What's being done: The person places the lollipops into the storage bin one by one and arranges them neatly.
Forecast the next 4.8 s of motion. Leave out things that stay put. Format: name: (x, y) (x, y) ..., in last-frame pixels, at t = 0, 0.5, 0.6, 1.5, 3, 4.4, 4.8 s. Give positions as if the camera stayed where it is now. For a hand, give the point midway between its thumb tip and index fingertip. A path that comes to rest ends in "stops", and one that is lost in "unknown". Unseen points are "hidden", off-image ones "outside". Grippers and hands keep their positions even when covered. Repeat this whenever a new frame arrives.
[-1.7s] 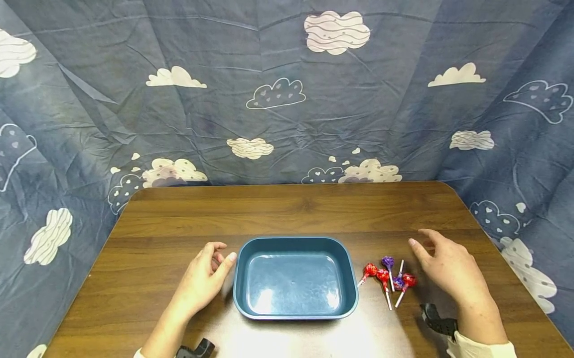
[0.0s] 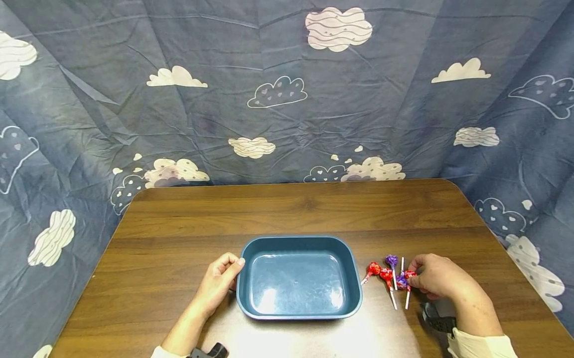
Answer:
red lollipop: (409, 281) (407, 280) (406, 279) (387, 259) (307, 256) (258, 267) (253, 271)
right hand: (416, 278) (413, 276) (412, 275) (392, 256) (315, 254) (269, 264) (264, 269)

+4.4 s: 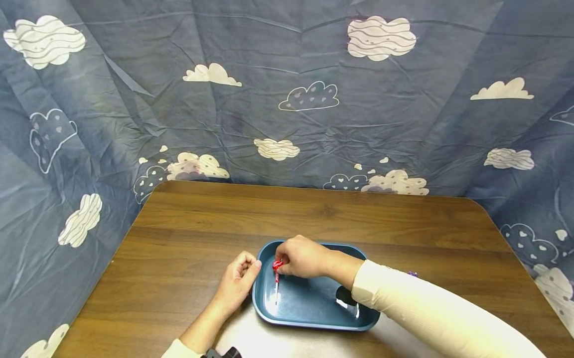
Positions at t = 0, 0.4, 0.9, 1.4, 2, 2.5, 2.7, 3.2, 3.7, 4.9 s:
right hand: (288, 269) (282, 273) (280, 272) (280, 270) (279, 269) (289, 257) (305, 249) (377, 247) (420, 266) (416, 277)

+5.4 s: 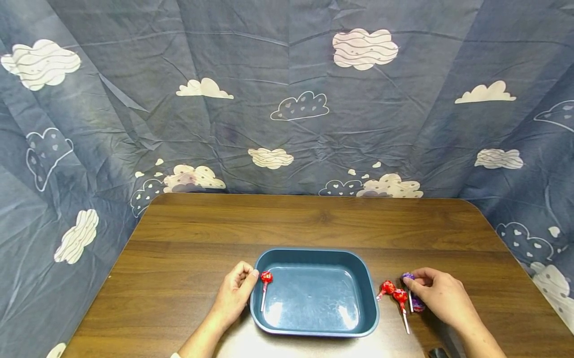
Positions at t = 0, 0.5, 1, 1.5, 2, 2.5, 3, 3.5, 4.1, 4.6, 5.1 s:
purple lollipop: (409, 281) (409, 276) (396, 265) (366, 253) (324, 249) (288, 260) (283, 277) (280, 281) stops
right hand: (413, 278) (414, 271) (399, 260) (369, 246) (330, 245) (295, 256) (291, 273) (289, 277) stops

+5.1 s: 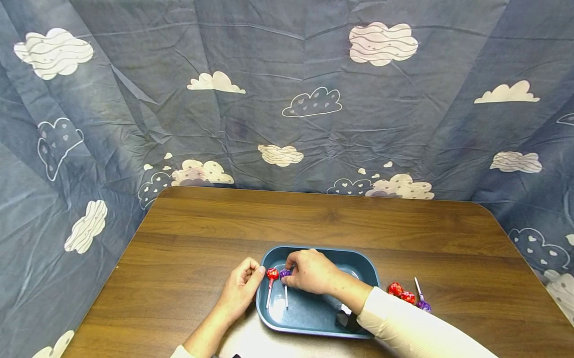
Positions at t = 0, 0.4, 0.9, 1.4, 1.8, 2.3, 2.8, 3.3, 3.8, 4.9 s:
right hand: (294, 275) (294, 279) (293, 277) (293, 279) (292, 279) (298, 263) (344, 248) (400, 258) (423, 282) (411, 297)

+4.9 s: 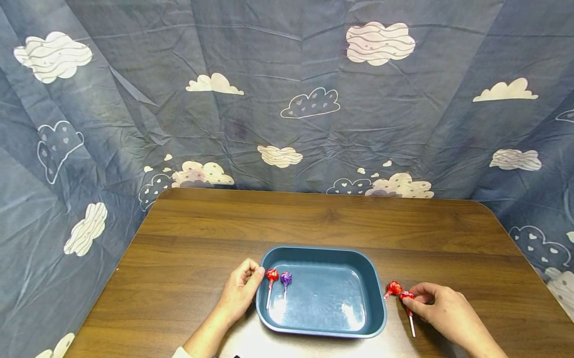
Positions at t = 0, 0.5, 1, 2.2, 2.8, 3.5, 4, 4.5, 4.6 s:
red lollipop: (408, 300) (414, 289) (394, 269) (314, 263) (301, 276) (299, 280) stops
right hand: (412, 296) (418, 284) (396, 264) (323, 260) (309, 272) (308, 277) stops

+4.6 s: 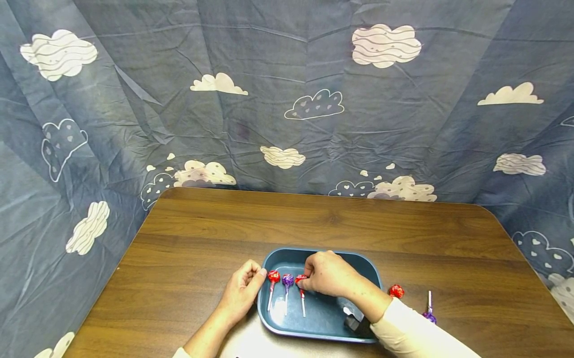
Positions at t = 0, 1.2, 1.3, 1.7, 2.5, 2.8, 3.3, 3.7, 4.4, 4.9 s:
purple lollipop: (430, 315) (430, 315) (430, 315) (430, 315) (430, 315) (430, 315) (430, 315) (430, 315) (447, 333) (442, 331)
right hand: (312, 282) (311, 283) (311, 283) (310, 282) (336, 258) (378, 258) (413, 281) (424, 295) (446, 330) (438, 326)

